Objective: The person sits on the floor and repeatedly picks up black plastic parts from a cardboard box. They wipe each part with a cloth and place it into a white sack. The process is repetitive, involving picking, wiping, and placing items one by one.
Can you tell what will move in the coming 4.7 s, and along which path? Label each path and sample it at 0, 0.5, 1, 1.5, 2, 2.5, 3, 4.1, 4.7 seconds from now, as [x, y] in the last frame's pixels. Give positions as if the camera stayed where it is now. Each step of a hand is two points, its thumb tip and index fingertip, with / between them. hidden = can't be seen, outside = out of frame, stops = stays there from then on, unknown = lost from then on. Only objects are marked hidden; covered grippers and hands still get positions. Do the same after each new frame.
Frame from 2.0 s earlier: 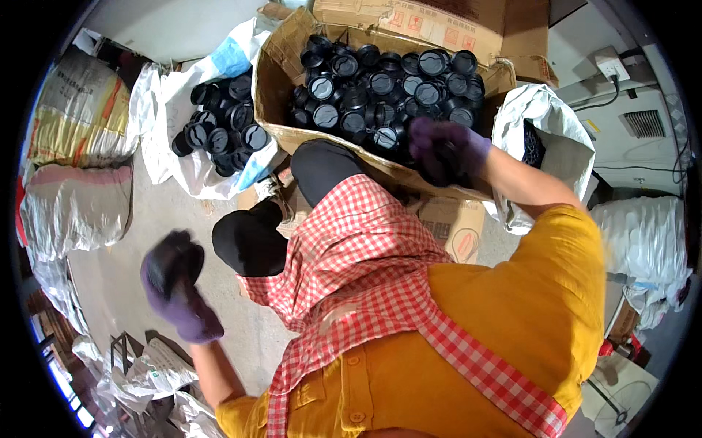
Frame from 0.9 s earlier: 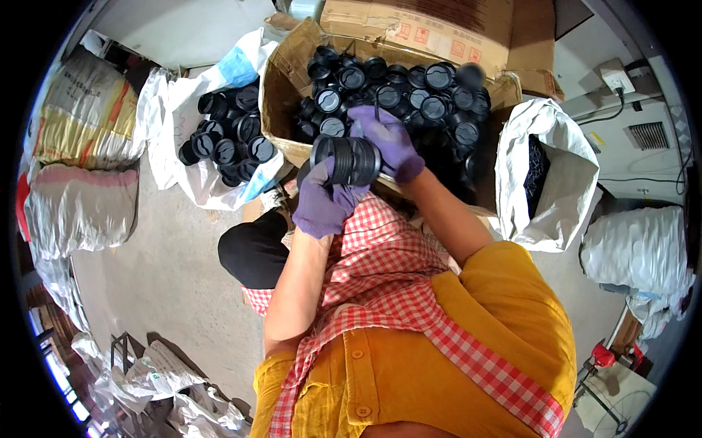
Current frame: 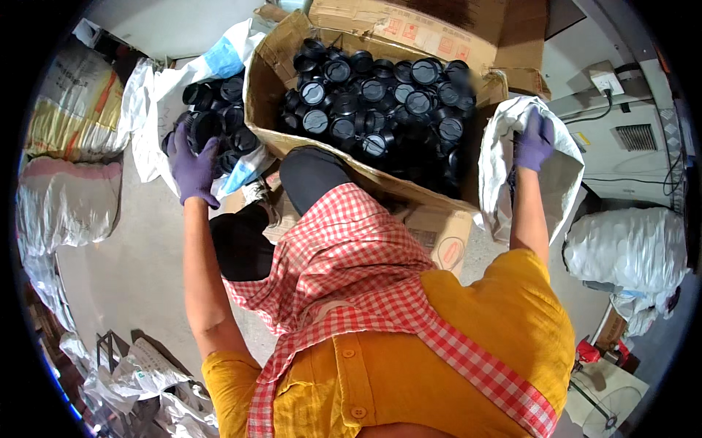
bunch of black plastic lids: hidden hidden hidden [391, 100] [321, 218] [269, 280] [348, 217] [177, 151] hidden
bunch of black plastic lids: hidden hidden hidden hidden hidden hidden hidden [335, 122] [362, 253]
left hand: [208, 140]/[189, 124] [244, 158]/[237, 147] [265, 160]/[260, 146] [293, 148]/[281, 118] [316, 218]/[320, 198] [285, 292]/[290, 270] [333, 220]/[336, 187] [342, 170]/[339, 147] [340, 266]/[352, 241]
right hand: [530, 109]/[528, 112] [518, 121]/[520, 113] [356, 152]/[351, 146] [403, 100]/[395, 81] [353, 233]/[338, 200] [422, 254]/[414, 256] [357, 145]/[353, 133] [358, 196]/[353, 179] [383, 265]/[374, 258]

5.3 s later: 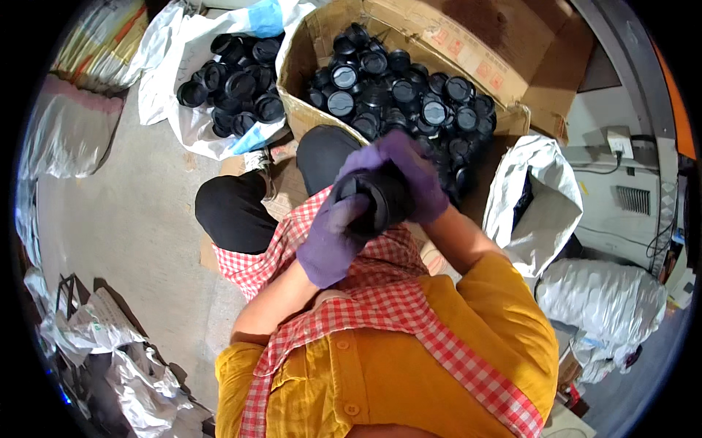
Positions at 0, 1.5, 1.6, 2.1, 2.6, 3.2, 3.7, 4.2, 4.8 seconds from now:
bunch of black plastic lids: [373, 203] [351, 269] [340, 282] [357, 197] [355, 176] [285, 129] hidden hidden hidden
bunch of black plastic lids: hidden hidden hidden hidden hidden hidden hidden [396, 101] [343, 239]
left hand: [359, 208]/[366, 168] [331, 268]/[356, 246] [319, 304]/[343, 294] [359, 199]/[364, 162] [343, 172]/[358, 141] [288, 126]/[287, 93] [278, 113]/[269, 92] [308, 114]/[299, 91] [326, 242]/[333, 215]
right hand: [385, 166]/[378, 155] [378, 270]/[367, 258] [403, 278]/[392, 279] [369, 146]/[361, 148] [344, 115]/[335, 111] [395, 102]/[394, 96] [376, 150]/[379, 133] [409, 116]/[412, 114] [369, 239]/[360, 219]

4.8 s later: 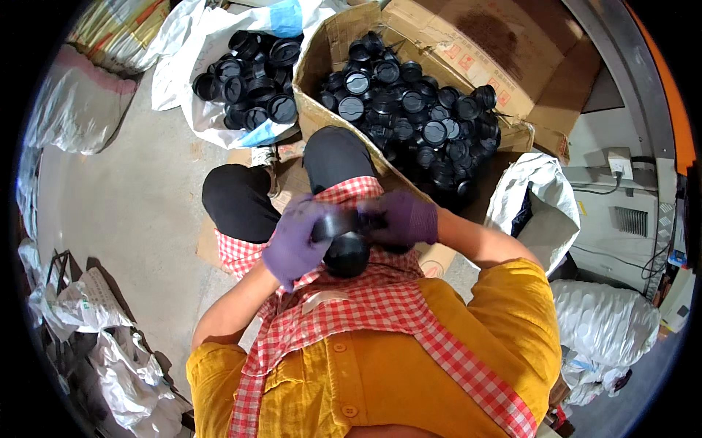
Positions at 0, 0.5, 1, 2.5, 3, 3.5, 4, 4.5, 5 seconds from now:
bunch of black plastic lids: [343, 235] [178, 263] [333, 225] [301, 295] [220, 78] hidden hidden hidden hidden
bunch of black plastic lids: hidden [386, 268] hidden [434, 271] [367, 221] [325, 223] [337, 218] [318, 172] [325, 213]
left hand: [327, 238]/[336, 211] [216, 263]/[221, 226] [325, 221]/[343, 198] [299, 295]/[316, 277] [284, 122]/[272, 78] [298, 218]/[340, 193] [344, 230]/[334, 195] [335, 216]/[344, 208] [311, 208]/[329, 178]
right hand: [369, 239]/[361, 218] [378, 238]/[380, 236] [358, 226]/[360, 206] [416, 286]/[401, 272] [363, 198]/[353, 184] [332, 193]/[334, 186] [331, 180]/[338, 186] [339, 197]/[335, 178] [344, 250]/[347, 220]

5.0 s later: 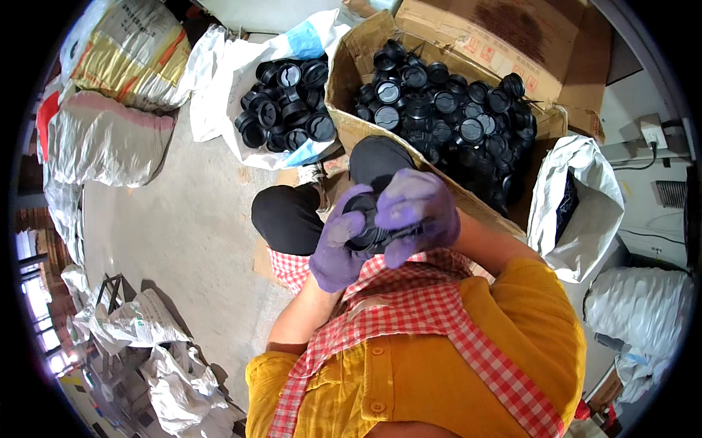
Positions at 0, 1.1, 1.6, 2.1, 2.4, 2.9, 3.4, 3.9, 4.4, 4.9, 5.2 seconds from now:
white woven sack with blue patches: [280, 96] [280, 96] [282, 102] [279, 107] [277, 107] [267, 110] [306, 77] [260, 87] [248, 100] [277, 91] [277, 91]
bunch of black plastic lids: [367, 221] [246, 118] hidden hidden hidden hidden hidden hidden hidden hidden hidden
left hand: [354, 218]/[369, 189] [253, 118]/[231, 111] [274, 130]/[257, 126] [258, 137]/[247, 151] [263, 139]/[251, 153] [273, 146]/[259, 162] [280, 138]/[286, 144] [239, 109]/[241, 110] [268, 116]/[269, 112] [256, 116]/[225, 122] [273, 111]/[253, 97]
right hand: [387, 255]/[387, 225] [557, 163]/[563, 164] [589, 154]/[591, 155] [323, 156]/[330, 154] [319, 128]/[322, 121] [304, 85]/[312, 75] [361, 60]/[365, 56] [319, 15]/[322, 11] [321, 33]/[324, 27] [491, 150]/[498, 144] [489, 154]/[502, 141]

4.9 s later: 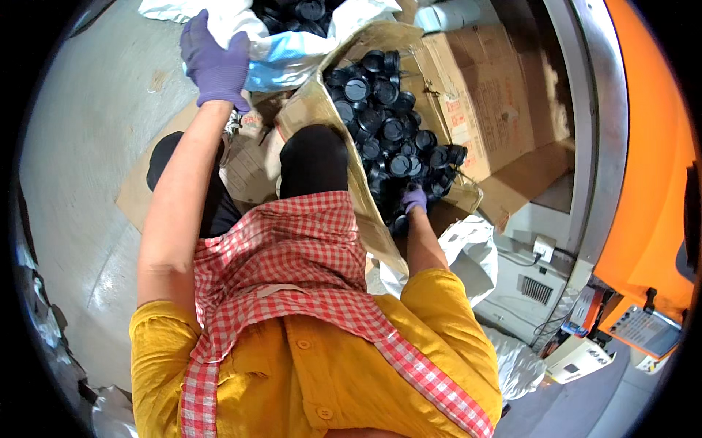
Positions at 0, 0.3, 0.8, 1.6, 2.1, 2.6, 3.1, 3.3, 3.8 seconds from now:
bunch of black plastic lids: hidden hidden [385, 170] [319, 212] [316, 209] stops
left hand: [247, 29]/[210, 9] [285, 42]/[285, 10] [353, 175]/[367, 154] [326, 208]/[331, 205] stops
right hand: [403, 187]/[411, 185] [401, 190]/[417, 186] [391, 187]/[391, 178] [339, 199]/[349, 171] [336, 180]/[334, 171] stops

